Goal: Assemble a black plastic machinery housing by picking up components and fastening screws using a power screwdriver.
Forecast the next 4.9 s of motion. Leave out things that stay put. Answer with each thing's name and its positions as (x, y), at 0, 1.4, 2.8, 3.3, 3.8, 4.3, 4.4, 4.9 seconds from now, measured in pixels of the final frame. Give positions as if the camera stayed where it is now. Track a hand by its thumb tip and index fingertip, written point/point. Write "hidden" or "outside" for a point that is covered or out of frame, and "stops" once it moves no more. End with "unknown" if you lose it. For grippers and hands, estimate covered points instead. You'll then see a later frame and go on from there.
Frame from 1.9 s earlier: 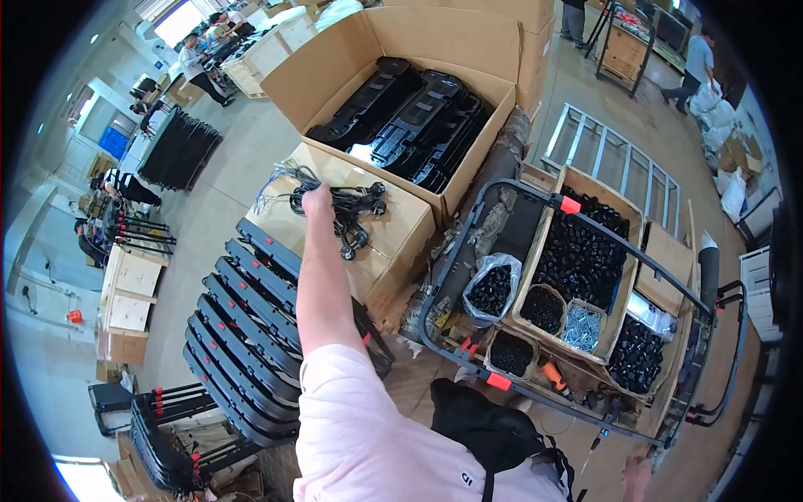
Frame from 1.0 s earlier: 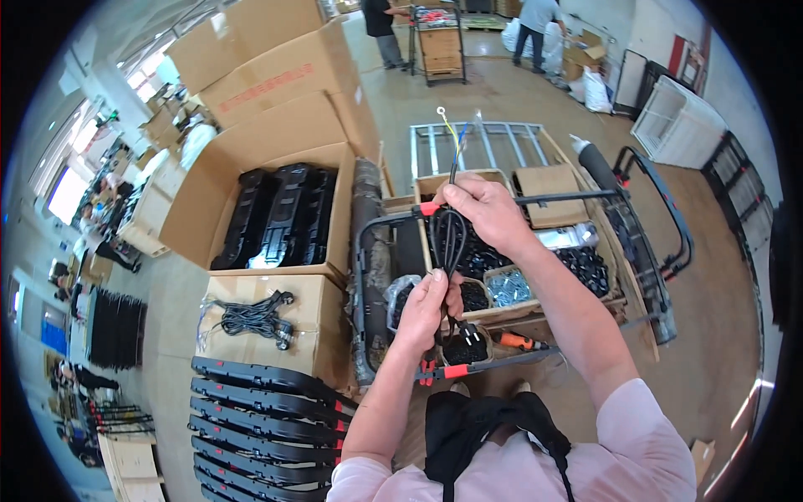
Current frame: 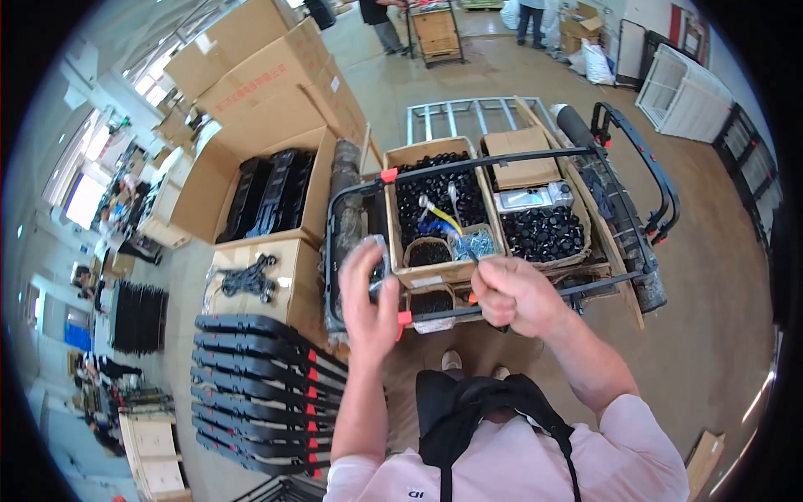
black power cord: (483, 274) (397, 362) (375, 351) (375, 354) (374, 349) (366, 329) (367, 327) (372, 317)
left hand: (403, 281)/(389, 253) (376, 348)/(384, 349) (355, 344)/(359, 343) (387, 379)/(394, 379) (379, 378)/(383, 377) (371, 360)/(378, 364) (372, 360)/(377, 366) (368, 339)/(376, 343)
right hand: (486, 260)/(487, 290) (404, 367)/(412, 380) (377, 357)/(380, 370) (366, 344)/(366, 353) (359, 316)/(368, 323) (370, 273)/(368, 285) (367, 272)/(367, 283) (370, 279)/(379, 285)

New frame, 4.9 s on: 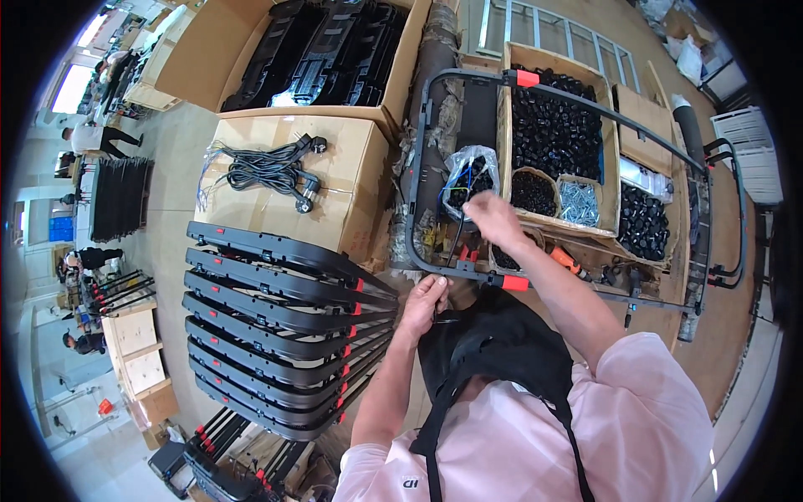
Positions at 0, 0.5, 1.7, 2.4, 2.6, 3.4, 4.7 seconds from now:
black power cord: (453, 251) (442, 242) (448, 241) (449, 246) (450, 249) (452, 260) (429, 286)
small black cord clip: hidden hidden (475, 174) (498, 243) (485, 308) (451, 286) (426, 292)
right hand: (464, 203)/(469, 210) (431, 204)/(439, 210) (476, 182)/(477, 175) (503, 257)/(497, 250) (494, 306)/(488, 303) (456, 287)/(456, 284) (440, 295)/(432, 289)

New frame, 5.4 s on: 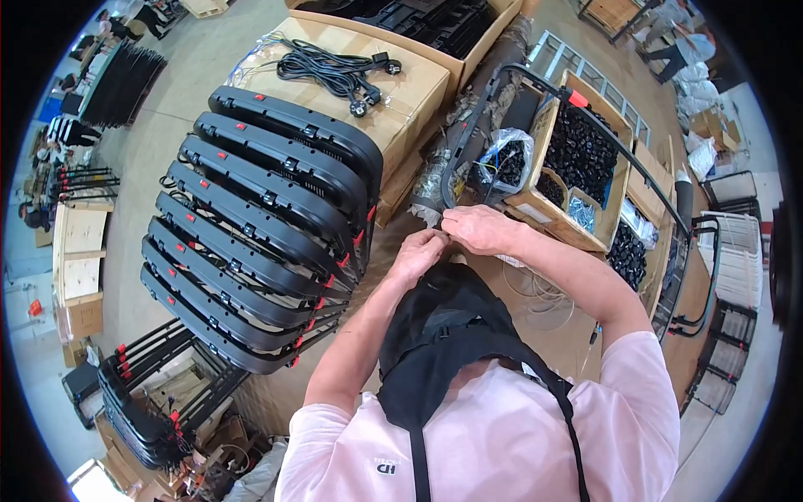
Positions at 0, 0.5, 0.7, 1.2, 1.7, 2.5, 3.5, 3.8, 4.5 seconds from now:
black power cord: (447, 233) (460, 228) (457, 231) (459, 230) (459, 227) (456, 227) (462, 216) (467, 213) (479, 210)
small black cord clip: (443, 226) (452, 239) (447, 243) (450, 244) (451, 243) (464, 237) (461, 227) (460, 223) hidden
red-handled pliers: hidden (468, 231) (473, 231) (467, 273) (464, 269) (472, 276) (453, 259) (460, 253) (484, 239)
left hand: (445, 239)/(451, 245) (445, 246)/(447, 251) (445, 248)/(449, 253) (449, 246)/(454, 251) (448, 245)/(451, 254) (468, 193)/(458, 186) (482, 191)/(468, 190) (485, 189)/(470, 191) (478, 187)/(461, 192)
right hand: (455, 238)/(455, 232) (456, 246)/(470, 236) (458, 227)/(469, 231) (459, 294)/(466, 290) (459, 298)/(474, 262) (460, 299)/(469, 254) (429, 275)/(465, 243) (444, 281)/(472, 254) (459, 234)/(460, 231)

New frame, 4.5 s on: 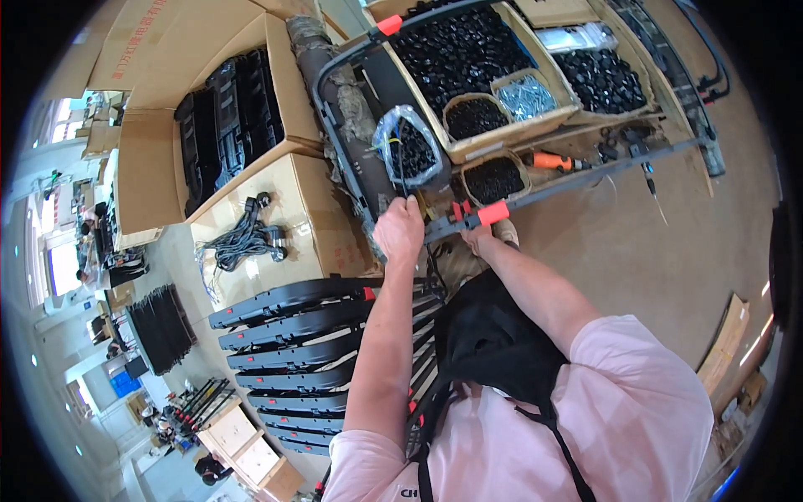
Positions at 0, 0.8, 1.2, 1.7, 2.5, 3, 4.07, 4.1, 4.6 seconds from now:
black power cord: (414, 226) (395, 212) stops
black vented plastic housing cover: (228, 119) (216, 133) (190, 133) (352, 163) (346, 158) stops
orange power screwdriver: (552, 161) (552, 161) (552, 161) (552, 161) (552, 161) (552, 161) (584, 201) (585, 203) (632, 195)
left hand: (397, 208)/(393, 221) (242, 176)/(230, 182) (210, 184)/(213, 188) (382, 243)/(348, 233) (440, 189)/(438, 182) (469, 213)/(479, 205) (493, 177)/(489, 193) (494, 177)/(489, 192) (490, 163)/(492, 177)
right hand: (446, 223)/(446, 218) (521, 269)/(519, 264) (384, 153)/(385, 146) (386, 177)/(389, 166) (521, 194)/(515, 203) (519, 189)/(514, 193) (563, 206)/(564, 193) (563, 209)/(564, 196) (603, 208)/(611, 177)

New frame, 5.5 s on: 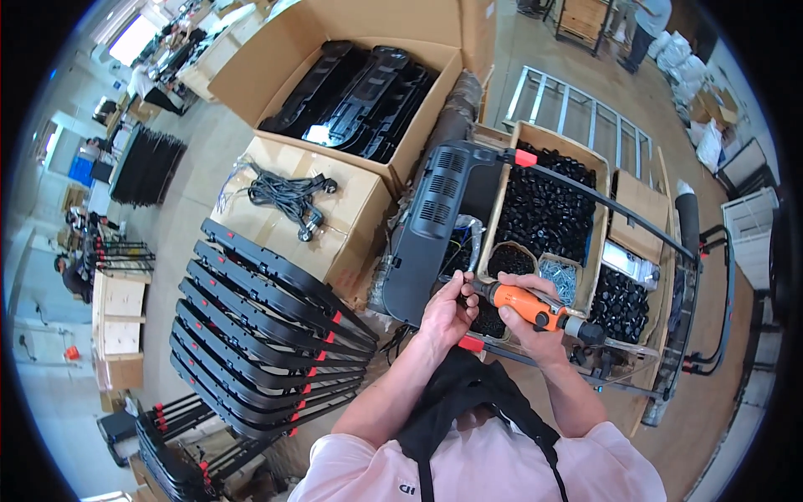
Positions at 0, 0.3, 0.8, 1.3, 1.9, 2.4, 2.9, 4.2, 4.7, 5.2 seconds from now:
orange power screwdriver: (531, 307) (463, 227) (421, 187) (412, 184) (400, 190) (410, 190) (490, 308) (444, 357) (436, 354) (431, 356)
handful of black screws: (462, 299) (441, 275) hidden hidden hidden (426, 298) (442, 326) (444, 373) (430, 361) (425, 349)
left hand: (456, 271)/(469, 276) (429, 251)/(444, 250) (411, 237)/(407, 229) (417, 239)/(410, 227) (402, 245)/(410, 251) (425, 278)/(442, 276) (432, 300)/(454, 301) (446, 354)/(460, 355) (429, 339)/(437, 343) (416, 326)/(428, 330)
right hand: (505, 311)/(518, 280) (459, 244)/(469, 211) (428, 211)/(433, 181) (421, 210)/(425, 181) (411, 213)/(410, 193) (419, 211)/(420, 185) (488, 324)/(494, 289) (449, 354)/(451, 333) (444, 357)/(446, 333) (438, 357)/(443, 327)

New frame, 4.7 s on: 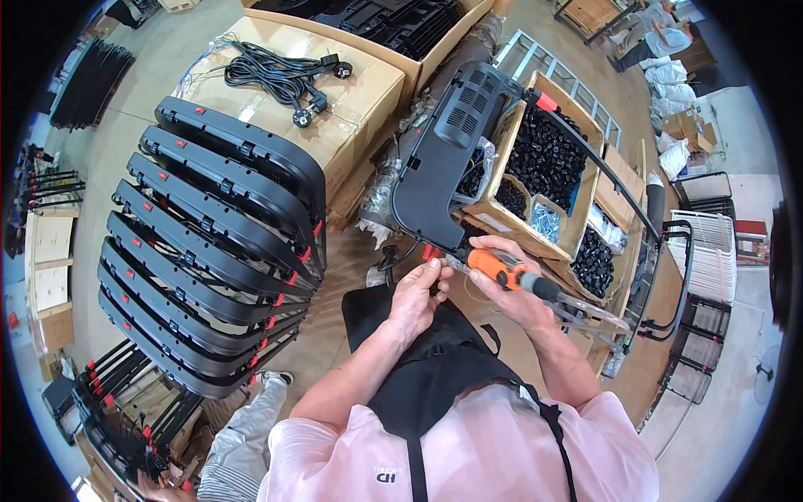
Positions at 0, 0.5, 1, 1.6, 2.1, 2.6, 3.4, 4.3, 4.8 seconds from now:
orange power screwdriver: (498, 270) (509, 268) (485, 250) (459, 249) (479, 241) (487, 192) (439, 172) (519, 151) (597, 101)
handful of black screws: (435, 286) (431, 273) (434, 274) (426, 281) (417, 258) (421, 224) (419, 252) (436, 181) (528, 137)
left hand: (436, 261)/(444, 266) (423, 244)/(437, 250) (424, 249)/(443, 254) (428, 256)/(439, 263) (407, 232)/(421, 237) (412, 196)/(425, 199) (420, 224)/(426, 234) (426, 154)/(441, 158) (516, 117)/(532, 123)
right hand: (478, 278)/(483, 250) (480, 277)/(489, 242) (455, 259)/(462, 223) (438, 257)/(440, 235) (448, 250)/(452, 216) (459, 204)/(466, 166) (416, 183)/(417, 161) (491, 159)/(498, 125) (578, 98)/(582, 82)

